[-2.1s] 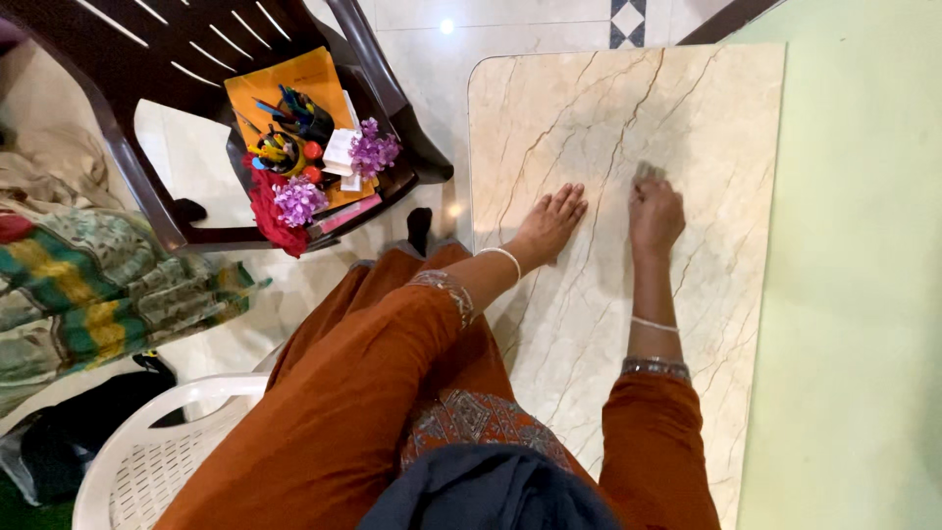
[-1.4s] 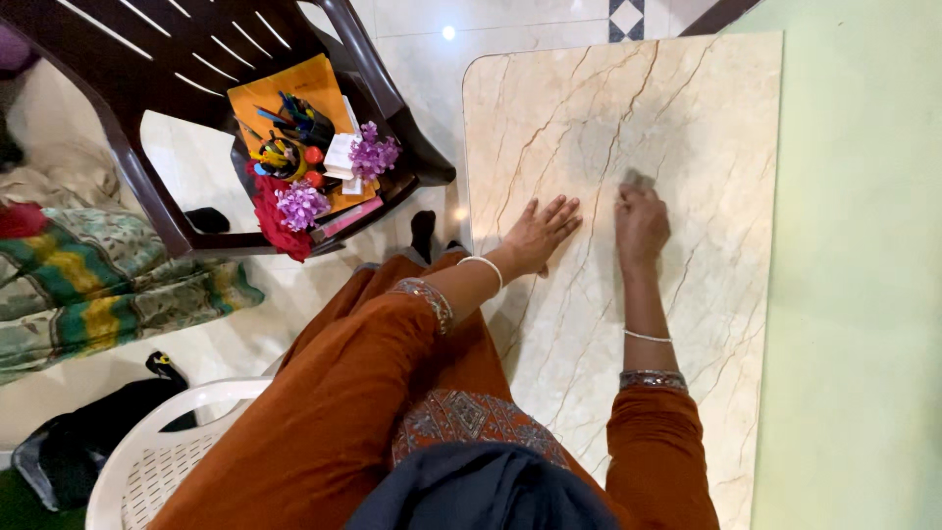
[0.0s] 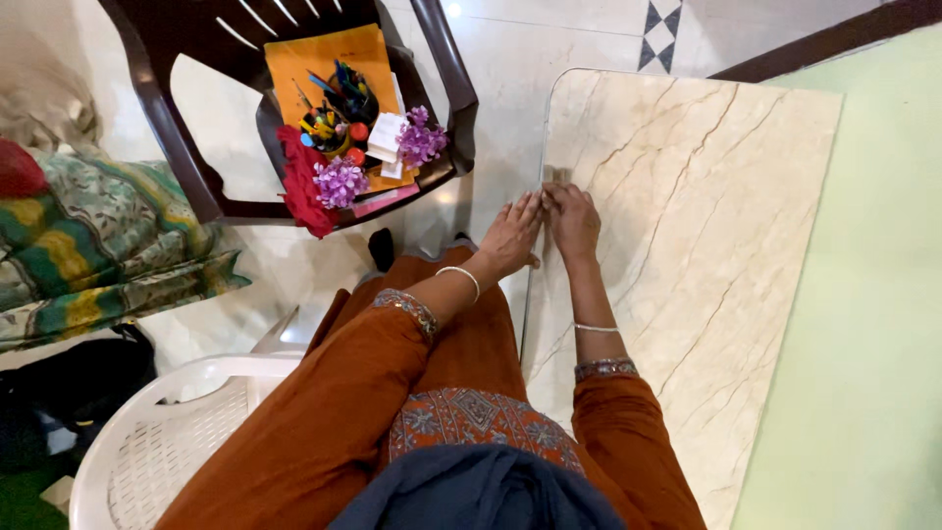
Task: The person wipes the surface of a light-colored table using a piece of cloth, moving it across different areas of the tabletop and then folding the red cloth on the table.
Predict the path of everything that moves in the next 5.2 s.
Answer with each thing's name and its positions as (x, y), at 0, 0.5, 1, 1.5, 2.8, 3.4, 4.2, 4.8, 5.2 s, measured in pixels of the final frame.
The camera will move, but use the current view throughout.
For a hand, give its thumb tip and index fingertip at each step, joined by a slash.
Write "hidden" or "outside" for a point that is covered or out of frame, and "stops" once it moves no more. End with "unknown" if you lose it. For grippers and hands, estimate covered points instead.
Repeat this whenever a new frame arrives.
small grey wiping rag: (555, 180) (567, 152) (535, 162) (437, 128) hidden hidden hidden hidden hidden
red cloth: (302, 185) (302, 185) (302, 185) (302, 185) (377, 223) (577, 272) (568, 257) (598, 97) (685, 131)
left hand: (534, 266)/(540, 208) (521, 260)/(546, 216) (501, 268)/(522, 224) (318, 163)/(308, 149) (350, 235)/(358, 224) (325, 374)/(304, 360) (315, 199)/(307, 216) (454, 59)/(450, 54) (668, 132)/(718, 126)
right hand: (547, 197)/(546, 185) (555, 176)/(557, 161) (537, 178)/(533, 167) (436, 133)/(435, 122) (359, 223)/(356, 210) (575, 298)/(590, 276) (572, 274)/(597, 254) (587, 120)/(609, 102) (677, 149)/(706, 139)

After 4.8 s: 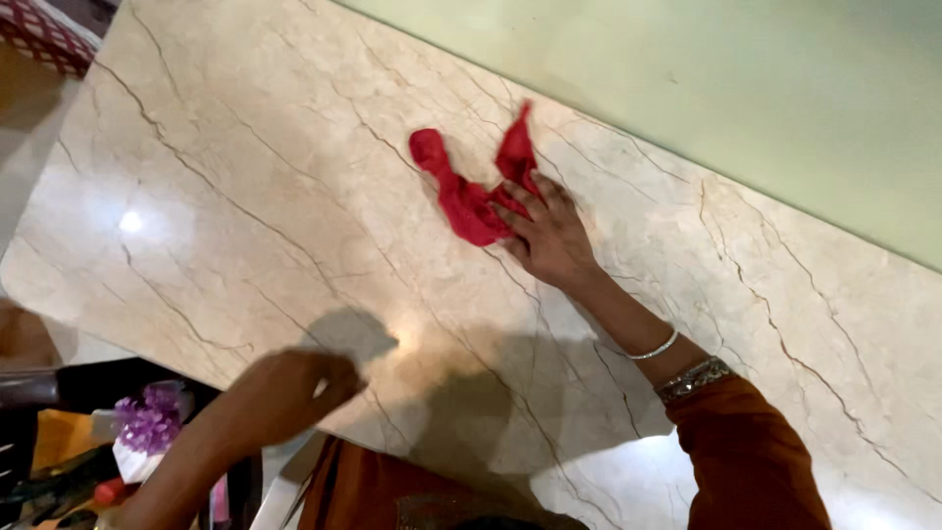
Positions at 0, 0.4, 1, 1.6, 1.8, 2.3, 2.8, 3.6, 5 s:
red cloth: (474, 203) (569, 120) (561, 184) (672, 29) (697, 3) (670, 68) (518, 221) (581, 11) (760, 157)
left hand: (354, 387)/(344, 376) (580, 150)/(609, 84) (589, 199)/(612, 138) (701, 46)/outside (723, 15)/outside (694, 88)/(716, 39) (536, 246)/(567, 189) (597, 37)/outside (777, 195)/(807, 154)
right hand: (506, 240)/(498, 206) (613, 149)/(624, 109) (591, 214)/(628, 147) (717, 47)/(745, 1) (742, 13)/outside (710, 87)/(740, 47) (548, 262)/(569, 196) (588, 47)/outside (791, 195)/(822, 168)

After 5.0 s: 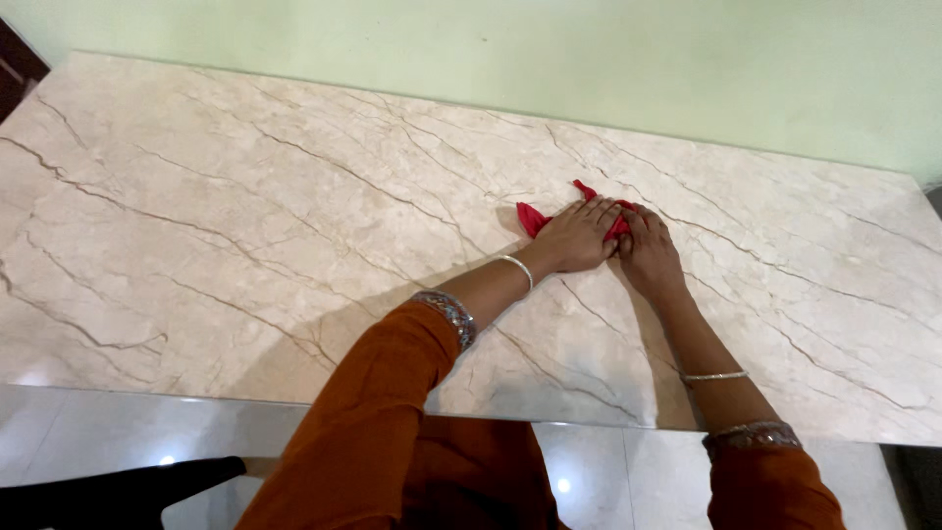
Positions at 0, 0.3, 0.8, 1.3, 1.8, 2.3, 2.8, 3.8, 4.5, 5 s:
red cloth: (606, 222) (589, 295) (429, 354) (340, 252) (342, 139) (341, 144) (335, 227) (546, 338) (602, 182) (603, 135)
left hand: (616, 243)/(613, 206) (594, 323)/(597, 274) (431, 382)/(435, 317) (350, 271)/(342, 219) (347, 150)/(341, 119) (337, 155)/(333, 128) (339, 250)/(325, 210) (547, 375)/(547, 312) (605, 204)/(600, 165) (603, 151)/(597, 120)
right hand: (624, 237)/(627, 209) (605, 313)/(613, 278) (442, 387)/(448, 320) (349, 280)/(353, 226) (345, 156)/(355, 120) (339, 159)/(352, 126) (341, 250)/(338, 204) (552, 379)/(558, 311) (609, 201)/(614, 168) (617, 145)/(620, 121)

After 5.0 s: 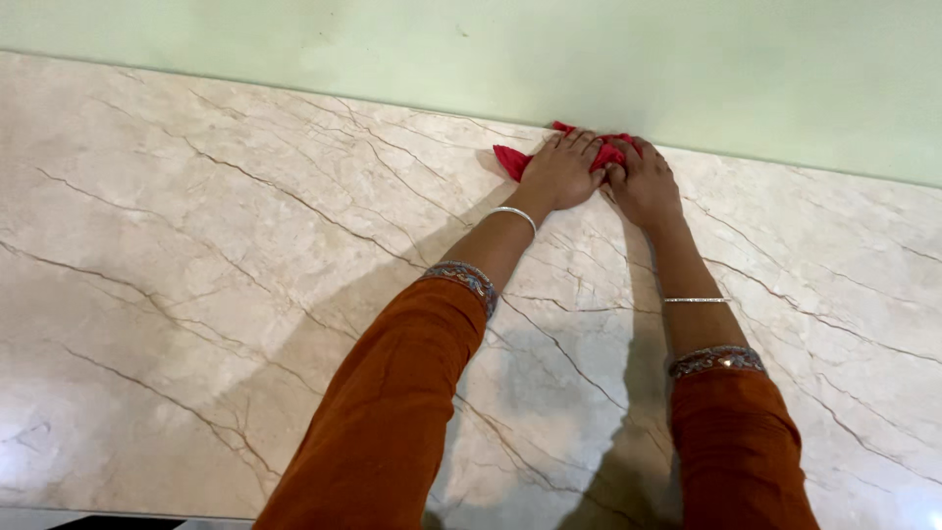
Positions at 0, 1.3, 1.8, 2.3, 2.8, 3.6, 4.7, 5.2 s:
red cloth: (601, 155) (514, 418) (344, 384) (306, 242) (300, 191) (249, 268) (384, 382) (409, 274)
left hand: (602, 171)/(595, 138) (513, 463)/(515, 391) (350, 419)/(345, 349) (314, 265)/(303, 221) (296, 203)/(297, 178) (252, 285)/(243, 246) (389, 408)/(378, 344) (416, 296)/(406, 244)
right hand: (616, 166)/(619, 139) (524, 449)/(531, 387) (363, 409)/(355, 349) (325, 261)/(320, 219) (311, 208)/(310, 172) (256, 301)/(251, 246) (389, 434)/(385, 354) (415, 312)/(420, 251)

